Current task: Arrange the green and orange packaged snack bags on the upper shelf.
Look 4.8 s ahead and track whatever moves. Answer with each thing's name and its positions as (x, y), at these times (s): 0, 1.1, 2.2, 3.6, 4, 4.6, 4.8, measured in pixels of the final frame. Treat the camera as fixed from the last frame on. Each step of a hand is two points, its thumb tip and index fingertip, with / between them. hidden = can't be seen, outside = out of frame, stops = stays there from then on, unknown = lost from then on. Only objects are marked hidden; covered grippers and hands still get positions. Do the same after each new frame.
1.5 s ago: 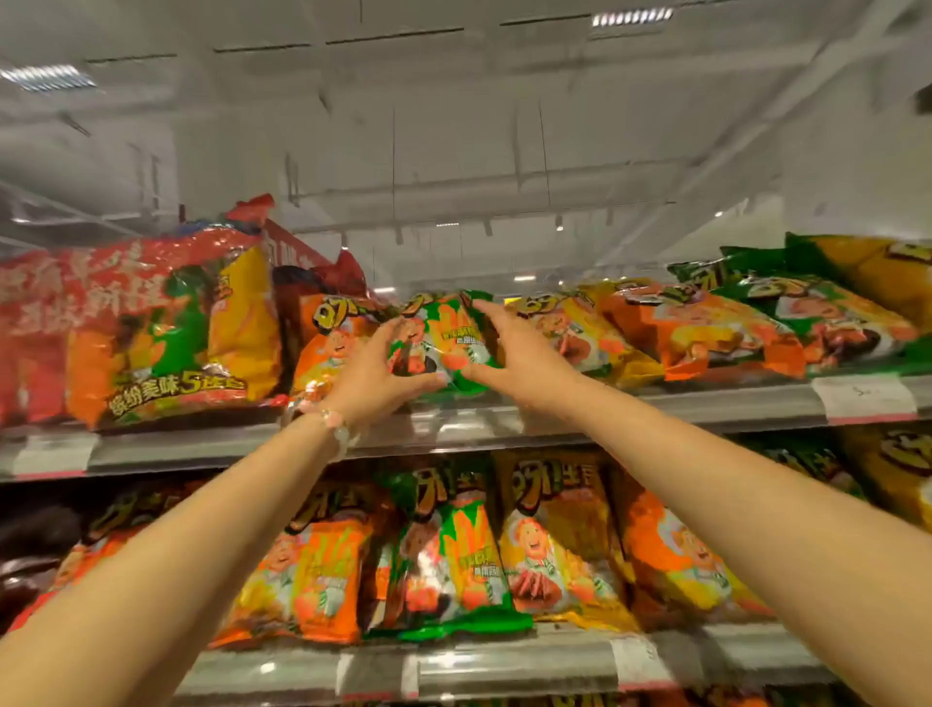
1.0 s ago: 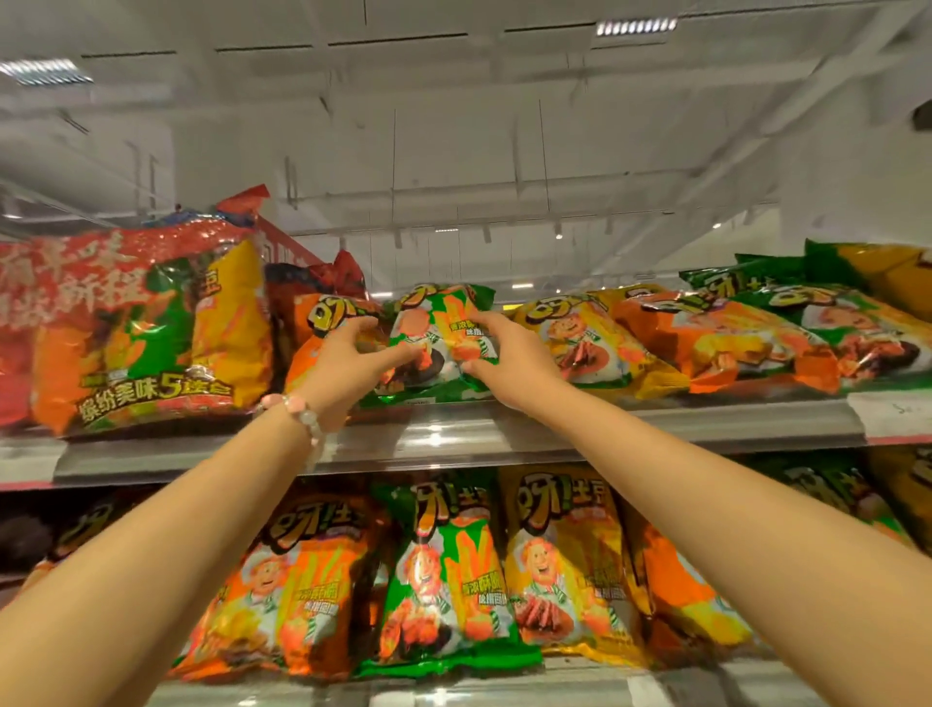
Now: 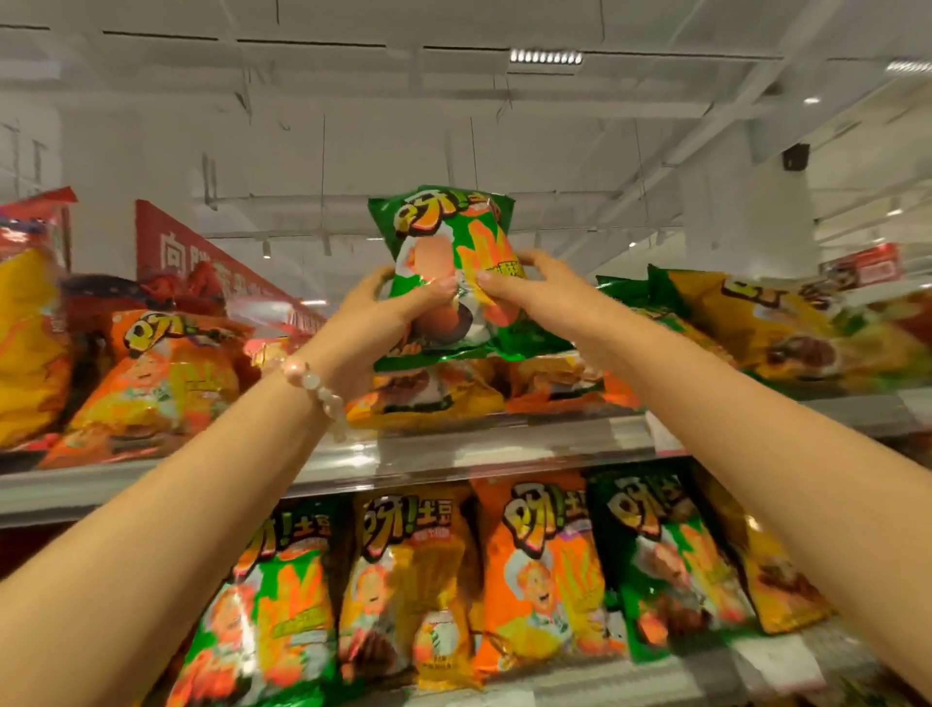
green potato snack bag: (454, 274) (651, 257) (486, 216) (539, 282) (626, 296) (643, 306) (642, 302)
orange potato snack bag: (561, 382) (556, 365) (341, 269) (264, 371) stops
yellow potato snack bag: (757, 328) (757, 328) (757, 328) (757, 328) (757, 328) (723, 325) (715, 324)
left hand: (460, 280)/(426, 273) (595, 385)/(551, 353) (358, 331)/(316, 266) (568, 303)/(493, 268) (655, 324)/(587, 287) (668, 330)/(605, 297) (669, 330)/(597, 289)
right hand: (471, 270)/(502, 250) (692, 256)/(698, 250) (518, 220)/(544, 221) (577, 296)/(597, 280) (663, 309)/(663, 296) (741, 355)/(785, 290) (741, 352)/(782, 290)

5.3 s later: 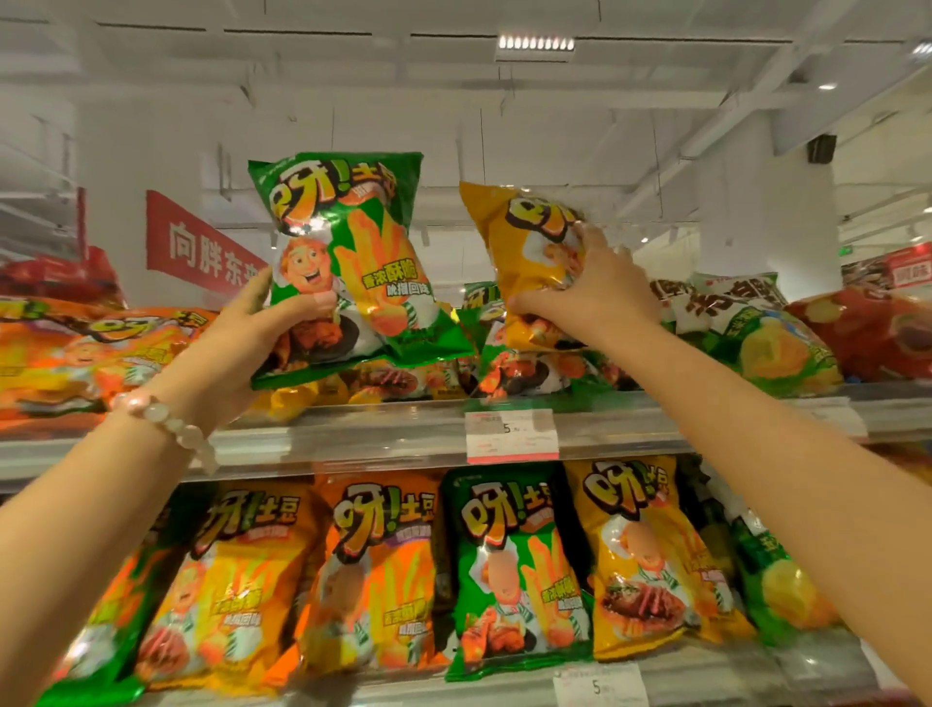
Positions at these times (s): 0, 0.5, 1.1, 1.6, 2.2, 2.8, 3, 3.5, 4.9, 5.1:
green potato snack bag: (349, 265) (271, 233) (277, 266) (330, 269) (522, 275) (663, 247) (649, 285) (628, 321) (630, 312) (630, 312)
yellow potato snack bag: (539, 265) (381, 334) (358, 374) (386, 380) (398, 352) stops
yellow potato snack bag: (648, 557) (648, 557) (648, 557) (648, 557) (648, 557) (648, 557) (648, 557) (648, 557) (648, 557) (626, 540)
left hand: (343, 303)/(322, 263) (229, 255)/(237, 244) (212, 288)/(222, 257) (290, 298)/(292, 265) (543, 307)/(499, 267) (613, 370)/(551, 305) (596, 363)/(535, 305) (599, 366)/(529, 306) (626, 617)/(588, 547) (586, 697)/(565, 544)
right hand: (508, 298)/(570, 230) (330, 326)/(399, 278) (306, 383)/(373, 324) (389, 389)/(405, 324) (546, 267)/(579, 233) (689, 262)/(712, 227) (677, 297)/(693, 264) (660, 316)/(685, 304) (684, 525)/(674, 492) (654, 572)/(682, 480)

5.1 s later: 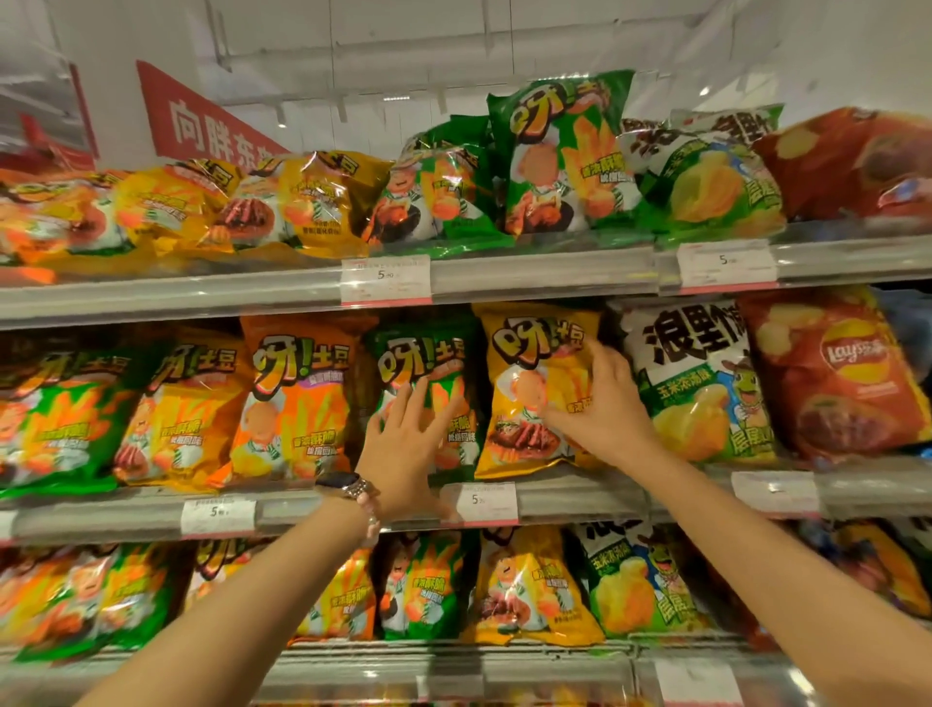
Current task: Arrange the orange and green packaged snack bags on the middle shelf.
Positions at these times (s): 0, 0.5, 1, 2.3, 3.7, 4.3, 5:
yellow potato snack bag: (536, 391) (538, 390) (513, 393) (356, 399) (297, 397) stops
orange potato snack bag: (296, 401) (296, 401) (296, 401) (212, 402) (193, 410) (164, 410) (163, 406)
green potato snack bag: (66, 415) (66, 415) (66, 415) (66, 415) (66, 415) (65, 412) (39, 402)
left hand: (463, 505)/(460, 388) (454, 503)/(454, 389) (452, 509)/(445, 392) (213, 433)/(153, 332) (159, 452)/(103, 357) (59, 430)/(10, 371) (3, 436)/outside
right hand: (534, 411)/(584, 332) (538, 423)/(593, 362) (512, 433)/(563, 359) (308, 436)/(394, 368) (140, 430)/(227, 354) (104, 415)/(193, 351) (89, 406)/(177, 356)

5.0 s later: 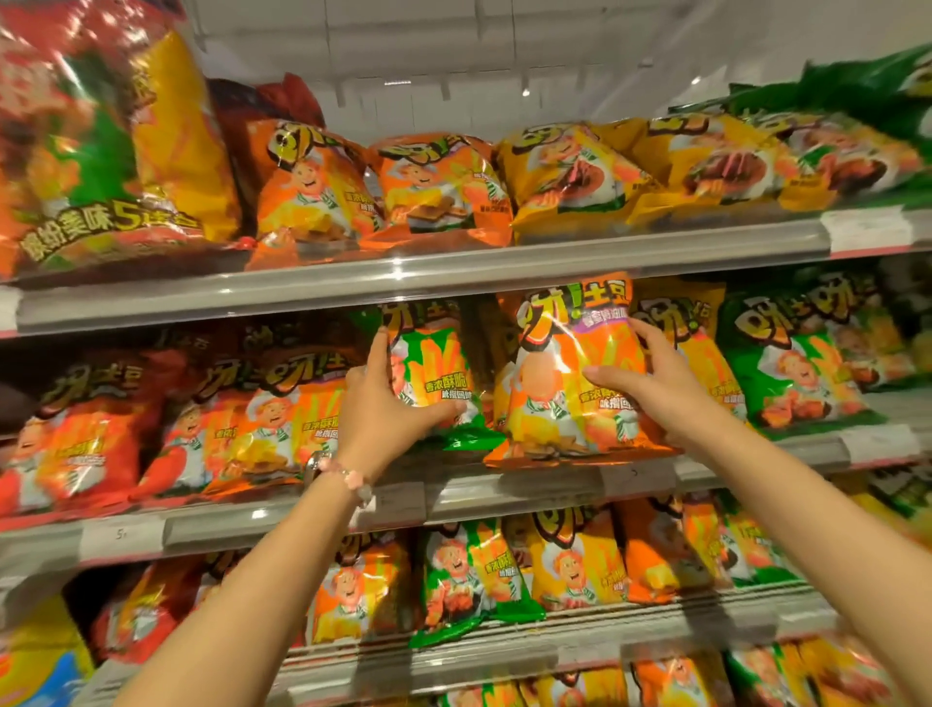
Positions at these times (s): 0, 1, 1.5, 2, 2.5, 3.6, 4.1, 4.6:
orange potato snack bag: (575, 372) (470, 389) (424, 389) stops
green potato snack bag: (430, 376) (402, 386) (543, 388) (723, 396) (900, 365) (894, 334) stops
left hand: (464, 407)/(387, 326) (431, 430)/(343, 325) (561, 422)/(478, 323) (749, 381)/(709, 385) outside/(864, 351) (889, 439)/(817, 345) (881, 480)/(860, 399) (785, 604)/(775, 526)
right hand: (583, 368)/(622, 317) (462, 364)/(480, 359) (556, 384)/(586, 353) (777, 399)/(781, 360) (931, 395)/outside (913, 365)/outside outside (893, 523)/(876, 489)

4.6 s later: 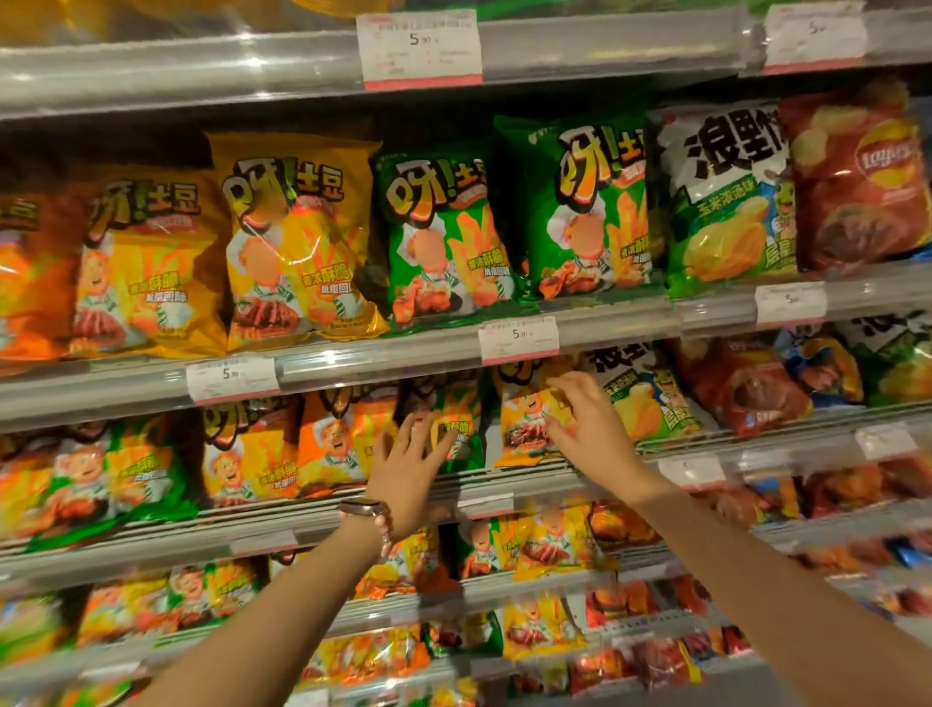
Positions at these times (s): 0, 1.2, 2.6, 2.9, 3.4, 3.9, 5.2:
yellow potato snack bag: (536, 413) (527, 414) (402, 433) (366, 429) (331, 443) (349, 440) (349, 440)
orange potato snack bag: (347, 434) (347, 434) (229, 462) (152, 484) (134, 490) (172, 488) (187, 463)
green potato snack bag: (116, 478) (116, 478) (116, 478) (116, 478) (116, 478) (116, 478) outside
left hand: (441, 494)/(451, 422) (407, 478)/(383, 426) (279, 465)/(218, 412) (210, 498)/(160, 440) (175, 500)/(136, 439) (168, 520)/(161, 452) outside
right hand: (545, 417)/(548, 384) (521, 421)/(567, 377) (375, 442)/(436, 389) (328, 432)/(396, 395) (288, 435)/(344, 394) (184, 491)/(239, 447) (139, 456)/(205, 424)

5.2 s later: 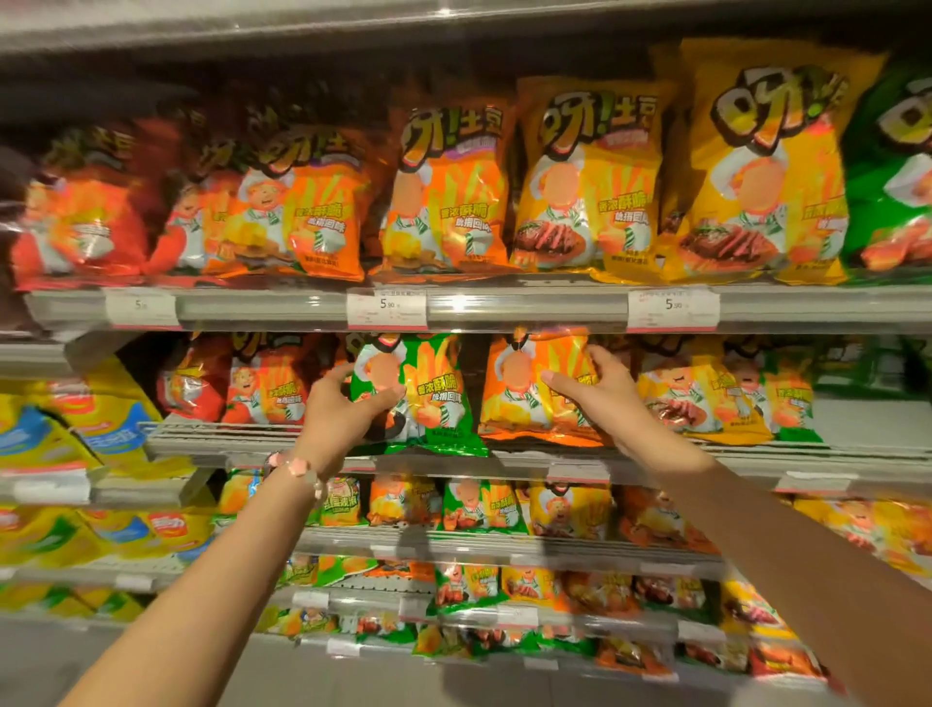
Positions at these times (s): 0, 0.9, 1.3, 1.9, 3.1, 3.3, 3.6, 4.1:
orange potato snack bag: (542, 386) (497, 390) (467, 384) stops
green potato snack bag: (412, 394) (427, 414) (563, 422) (790, 418) (852, 391) (863, 391) stops
left hand: (403, 388)/(367, 369) (419, 428)/(378, 407) (567, 460)/(519, 408) (752, 464)/(711, 366) (693, 427)/(733, 362) (696, 426)/(736, 362) (694, 429)/(738, 365) (780, 508)/(803, 453)
right hand: (542, 373)/(569, 351) (473, 371)/(510, 345) (574, 424)/(626, 377) (830, 410)/(872, 377) (905, 372)/(929, 373) (869, 421)/(882, 377) (856, 417)/(869, 368) (879, 460)/(895, 423)

